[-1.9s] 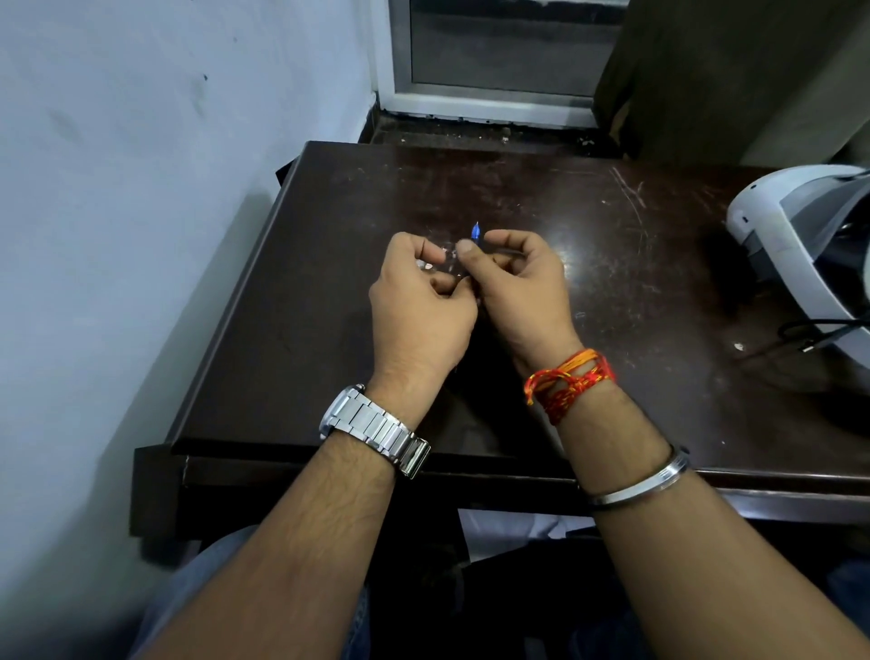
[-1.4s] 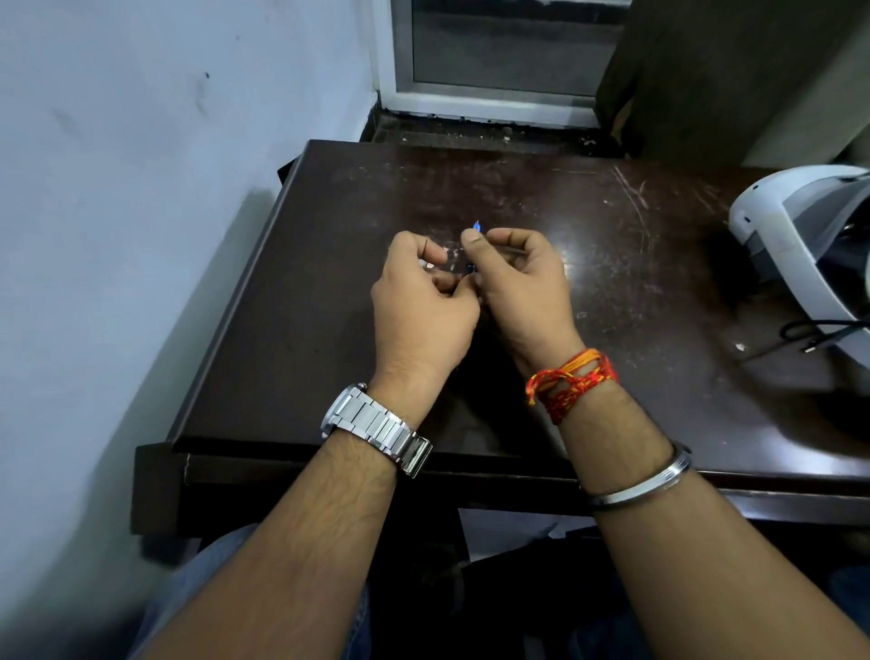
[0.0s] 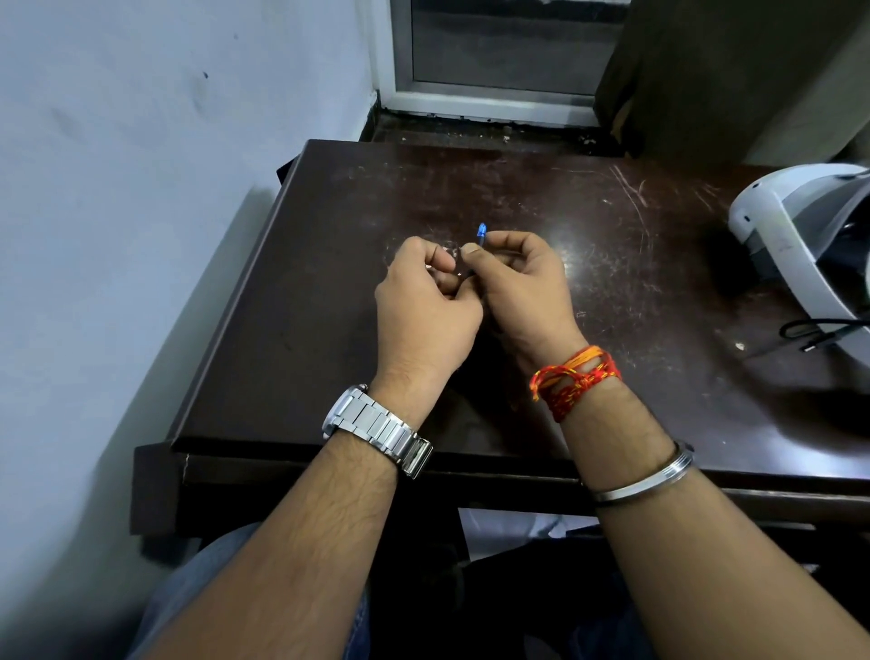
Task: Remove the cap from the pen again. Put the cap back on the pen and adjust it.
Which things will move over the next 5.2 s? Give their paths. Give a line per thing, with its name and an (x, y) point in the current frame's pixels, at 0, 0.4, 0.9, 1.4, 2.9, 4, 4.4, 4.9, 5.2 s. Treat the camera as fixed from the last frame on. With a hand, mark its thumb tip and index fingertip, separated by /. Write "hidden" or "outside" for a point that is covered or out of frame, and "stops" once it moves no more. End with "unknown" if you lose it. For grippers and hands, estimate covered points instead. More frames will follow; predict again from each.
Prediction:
black pen barrel: hidden hidden (481, 284) (470, 289) (478, 286) hidden hidden (412, 280) (444, 284)
black pen grip with blue tip: (480, 241) (484, 237) (492, 238) (545, 215) hidden hidden hidden hidden (524, 304)
blue ink refill: hidden hidden hidden (471, 258) (484, 251) (447, 295) (434, 333) stops
left hand: (471, 278)/(452, 271) (469, 279)/(454, 270) (477, 286)/(485, 268) (471, 289)/(478, 277) (478, 294)/(485, 278) (438, 319)/(432, 328) (415, 299)/(411, 314) (425, 278)/(420, 308) (460, 275)/(470, 271)
right hand: (464, 246)/(479, 242) (471, 246)/(484, 241) (485, 236)/(491, 233) (539, 211)/(548, 210) (477, 257)/(475, 278) (438, 307)/(445, 315) (441, 301)/(439, 309) (450, 289)/(451, 305) (531, 277)/(531, 298)

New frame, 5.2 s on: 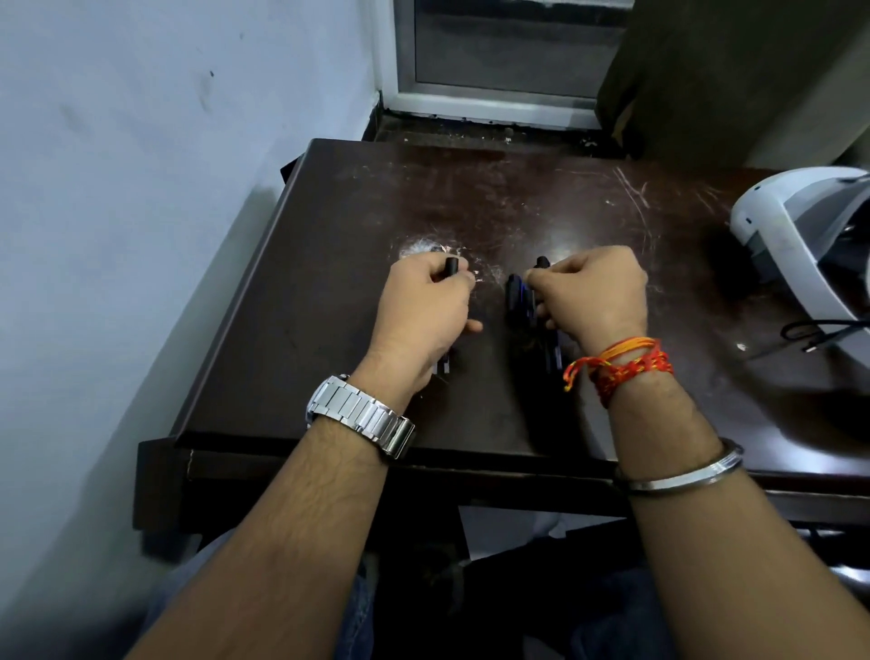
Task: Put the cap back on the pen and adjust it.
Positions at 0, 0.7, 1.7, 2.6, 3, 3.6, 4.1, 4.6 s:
black pen barrel: (449, 283) (480, 313) (504, 319) (492, 306) (489, 300) (496, 304) (503, 309) (489, 290)
black pen grip with blue tip: (527, 305) (527, 305) (527, 305) (527, 305) (533, 276) (544, 227) (537, 216) (494, 238)
blue ink refill: (559, 351) (557, 315) (548, 216) (497, 257) (491, 257) (505, 263) (515, 263) hidden
left hand: (464, 274)/(475, 270) (509, 285)/(484, 281) (531, 330)/(507, 318) (513, 310)/(496, 302) (511, 303)/(492, 296) (509, 309)/(503, 300) (516, 317)/(524, 300) (501, 291)/(497, 281)
right hand: (535, 276)/(534, 297) (569, 297)/(566, 301) (552, 206)/(548, 203) (529, 229)/(518, 265) (519, 290)/(529, 292) (534, 229)/(532, 239) (532, 221)/(531, 214) (493, 244)/(481, 251)

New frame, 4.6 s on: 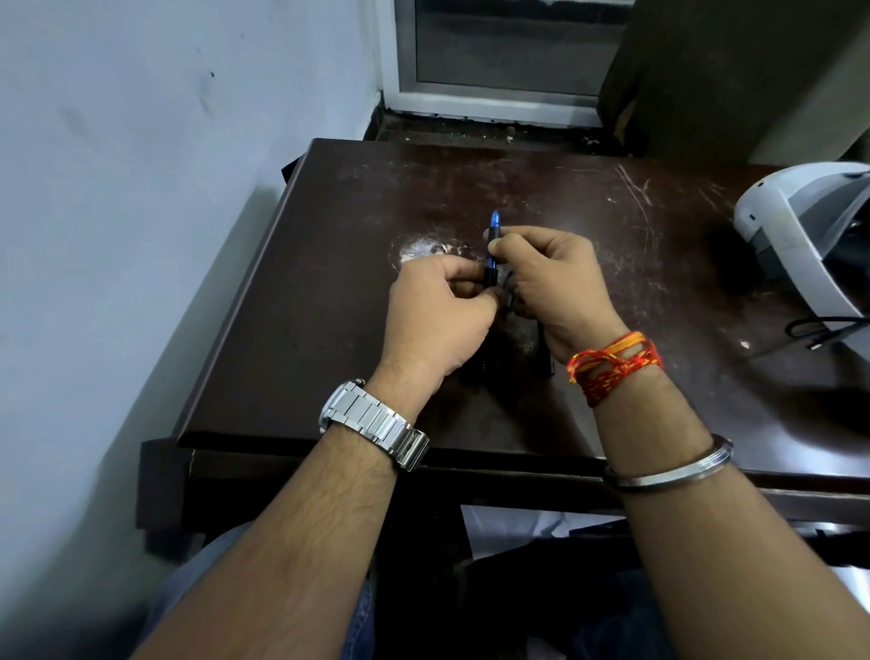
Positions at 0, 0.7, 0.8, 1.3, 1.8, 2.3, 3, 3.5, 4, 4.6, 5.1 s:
black pen barrel: (489, 288) (490, 289) (489, 289) (488, 282) (488, 282) (487, 283) (487, 285) (488, 285) (488, 284) (484, 285) (475, 301)
left hand: (501, 290)/(497, 279) (498, 290)/(497, 276) (499, 288)/(495, 274) (497, 281)/(489, 268) (501, 283)/(489, 271) (499, 282)/(487, 271) (499, 284)/(489, 268) (499, 286)/(489, 271) (500, 289)/(492, 273) (496, 283)/(487, 275) (493, 282)/(478, 270)
right hand: (493, 242)/(481, 249) (500, 243)/(482, 251) (499, 243)/(481, 251) (487, 226)/(515, 245) (480, 237)/(504, 232) (477, 242)/(494, 235) (475, 241)/(495, 239) (476, 241)/(496, 248) (479, 250)/(488, 251) (476, 238)/(488, 253) (497, 285)/(522, 293)

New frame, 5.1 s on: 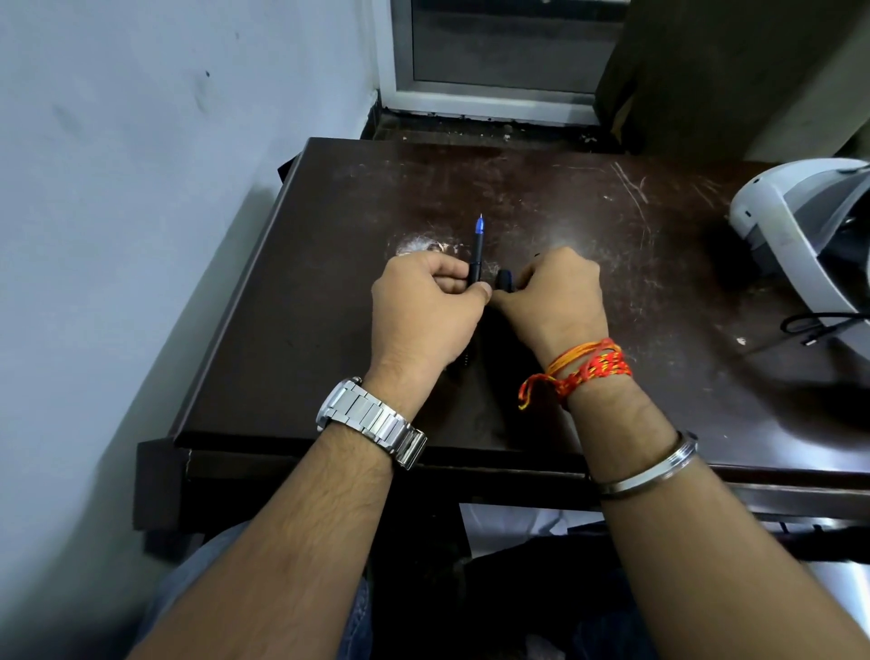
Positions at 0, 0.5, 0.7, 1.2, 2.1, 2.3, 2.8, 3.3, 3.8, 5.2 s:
black pen barrel: (472, 299) (494, 312) (495, 308) (489, 290) (477, 285) (476, 284) (485, 284) (506, 311) (521, 326) (526, 328)
black pen grip with blue tip: (477, 242) (503, 256) (505, 253) hidden hidden hidden hidden hidden hidden hidden
black pen cap with blue clip: (504, 284) (541, 205) (533, 209) (503, 235) (498, 228) (496, 230) (504, 230) (512, 245) (527, 275) (529, 272)
left hand: (489, 280)/(475, 268) (514, 302)/(498, 294) (519, 301)/(503, 296) (498, 288)/(495, 273) (477, 289)/(494, 278) (478, 288)/(496, 279) (494, 275)/(499, 263) (524, 286)/(505, 288) (490, 282)/(486, 288) (447, 308)/(435, 310)
right hand: (493, 283)/(518, 291) (525, 199)/(524, 214) (516, 207)/(514, 222) (488, 239)/(502, 201) (480, 241)/(491, 193) (480, 242)/(489, 195) (496, 242)/(519, 188) (491, 269)/(508, 266) (509, 294)/(526, 293) (519, 292)/(554, 292)

